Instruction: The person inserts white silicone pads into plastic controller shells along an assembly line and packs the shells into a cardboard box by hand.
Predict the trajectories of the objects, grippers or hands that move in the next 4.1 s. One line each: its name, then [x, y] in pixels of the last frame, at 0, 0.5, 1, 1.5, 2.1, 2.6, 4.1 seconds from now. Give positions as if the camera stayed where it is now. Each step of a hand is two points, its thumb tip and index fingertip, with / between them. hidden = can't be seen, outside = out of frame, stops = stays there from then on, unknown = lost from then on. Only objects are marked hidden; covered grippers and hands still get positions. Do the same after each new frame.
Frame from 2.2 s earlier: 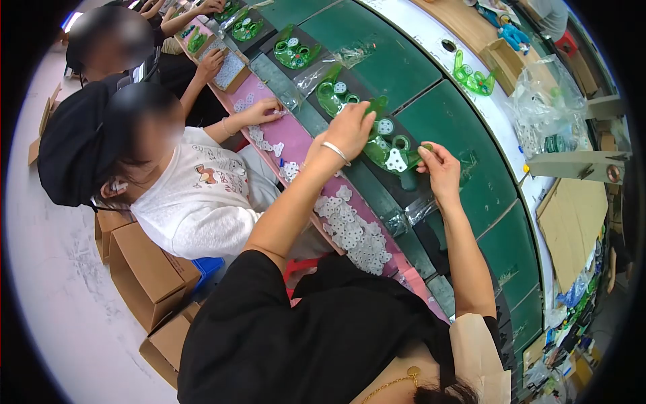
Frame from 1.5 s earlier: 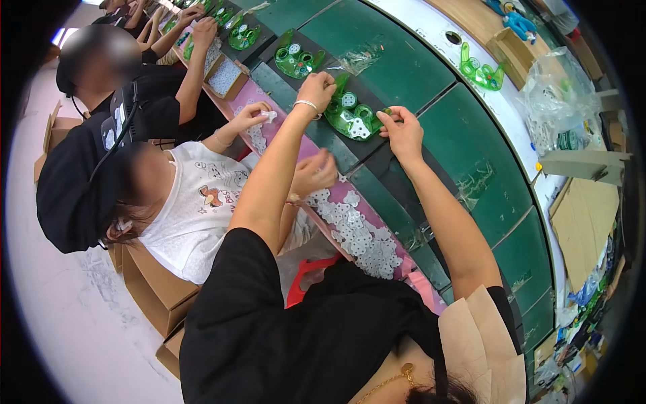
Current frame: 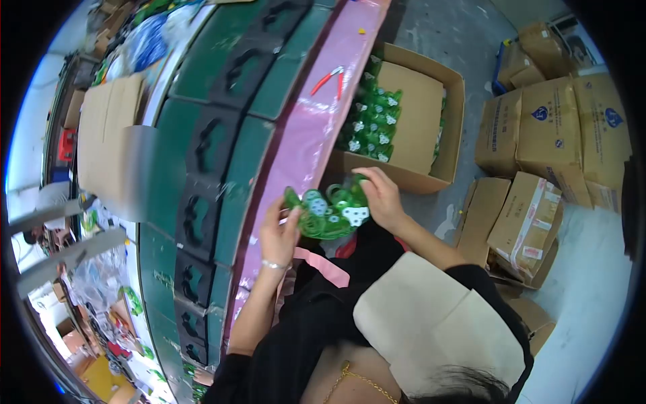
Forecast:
green translucent controller shell: [328, 214] [398, 154] [386, 153] [384, 151] [379, 150] [379, 150] hidden
green translucent controller shell: [326, 222] [402, 151] [388, 150] [386, 148] hidden hidden hidden
left hand: [298, 210]/[288, 196] [384, 140]/[379, 135] [373, 139]/[368, 136] [373, 146]/[363, 136] [376, 174]/[373, 163] [363, 218]/[361, 214] outside
right hand: [362, 183]/[358, 173] [419, 146]/[416, 145] [403, 143]/[400, 145] [399, 145]/[396, 146] [388, 152]/[392, 161] [412, 171]/[415, 171] [189, 315]/[176, 312]

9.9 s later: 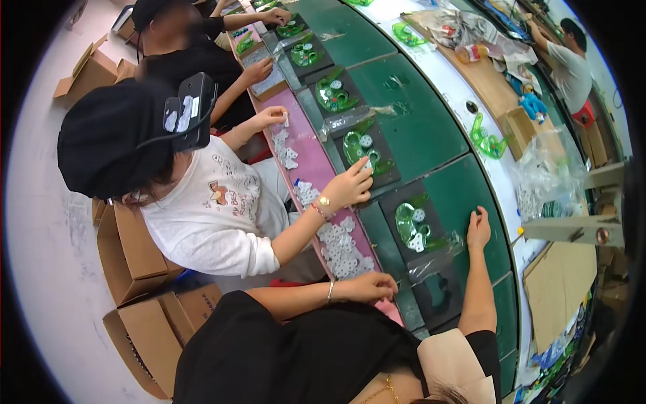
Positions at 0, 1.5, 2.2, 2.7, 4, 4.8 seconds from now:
green translucent controller shell: [413, 226] [404, 223] [371, 180] [376, 191] outside [366, 392]
green translucent controller shell: [360, 150] [360, 150] [367, 182] [373, 194] outside [365, 392]
left hand: [391, 295]/[395, 295] [405, 187]/[403, 183] [369, 149]/[369, 140] [373, 157]/[375, 149] outside [377, 390]/[382, 388]
right hand: [474, 213]/[478, 208] [429, 238]/[429, 237] [395, 192]/[399, 191] [399, 209]/[406, 204] outside [358, 396]/[360, 393]

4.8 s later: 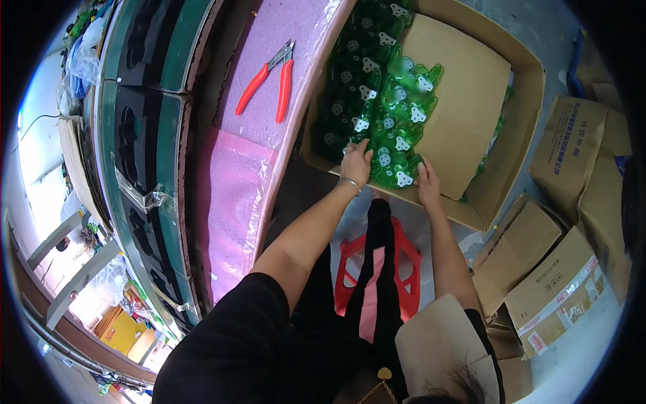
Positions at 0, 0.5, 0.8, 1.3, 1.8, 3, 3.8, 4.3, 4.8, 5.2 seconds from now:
green translucent controller shell: [393, 168] [391, 166] [391, 165] [393, 165] [390, 166] [417, 139] [395, 134] [395, 133] [395, 133] hidden
left hand: [370, 152]/[365, 139] [366, 166]/[361, 149] [358, 186]/[357, 167] [345, 228]/[347, 213] [361, 165]/[356, 161] [349, 197]/[345, 199] [330, 227]/[326, 229] [325, 254]/[321, 255] [279, 336]/[281, 334] [297, 346]/[302, 346]
right hand: [420, 165]/[419, 157] [415, 166]/[419, 157] [404, 180]/[412, 177] [400, 182]/[411, 181] [414, 167]/[420, 165] [448, 142]/[448, 140] [418, 134]/[423, 130] [438, 140]/[445, 134] [388, 275]/[394, 264] [228, 328]/[230, 320]

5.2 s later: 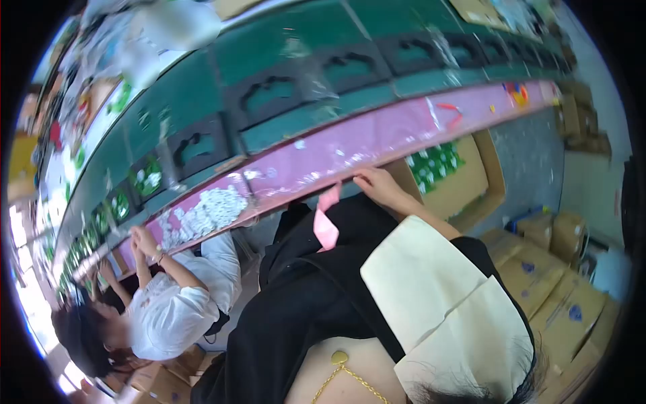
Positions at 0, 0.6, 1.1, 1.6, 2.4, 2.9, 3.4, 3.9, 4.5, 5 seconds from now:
left hand: [278, 269]/[279, 273] [247, 267]/[253, 269] [247, 258]/[250, 259] [203, 200]/[201, 198] [190, 196]/[185, 188] [165, 185]/[150, 182] [167, 192]/[154, 186] [165, 164]/[161, 161] [200, 206]/[198, 202] [196, 211]/[192, 208]
right hand: [361, 180]/[360, 177] [228, 152]/[229, 150] [234, 144]/[240, 147] [241, 183]/[236, 176] [251, 139]/[247, 110] [259, 126]/[251, 100] [240, 124]/[233, 100] [193, 128]/[198, 120] [212, 194]/[213, 190] [205, 195]/[211, 194]

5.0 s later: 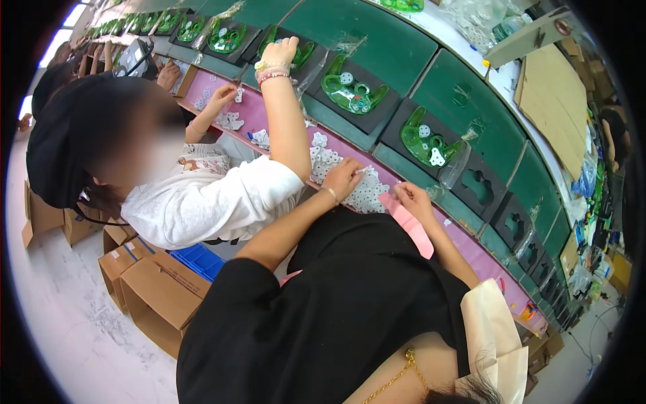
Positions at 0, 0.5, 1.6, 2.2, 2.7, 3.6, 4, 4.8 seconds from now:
white silicone button pad: [360, 172] [359, 176] [361, 107] [363, 105] [362, 105] [361, 108] [362, 107] [365, 111]
left hand: [361, 176]/[359, 169] [343, 186]/[352, 178] [357, 101]/[356, 99] [358, 98]/[353, 95] [334, 117]/[331, 116] [309, 129]/[308, 127] [299, 127]/[299, 124] [298, 120]/[297, 117]
right hand: [396, 189]/[394, 190] [367, 173]/[365, 174] [368, 115]/[369, 120] [367, 119]/[372, 108] [355, 126]/[358, 109] [354, 125]/[360, 105] [356, 129]/[362, 108] [360, 123]/[363, 104]

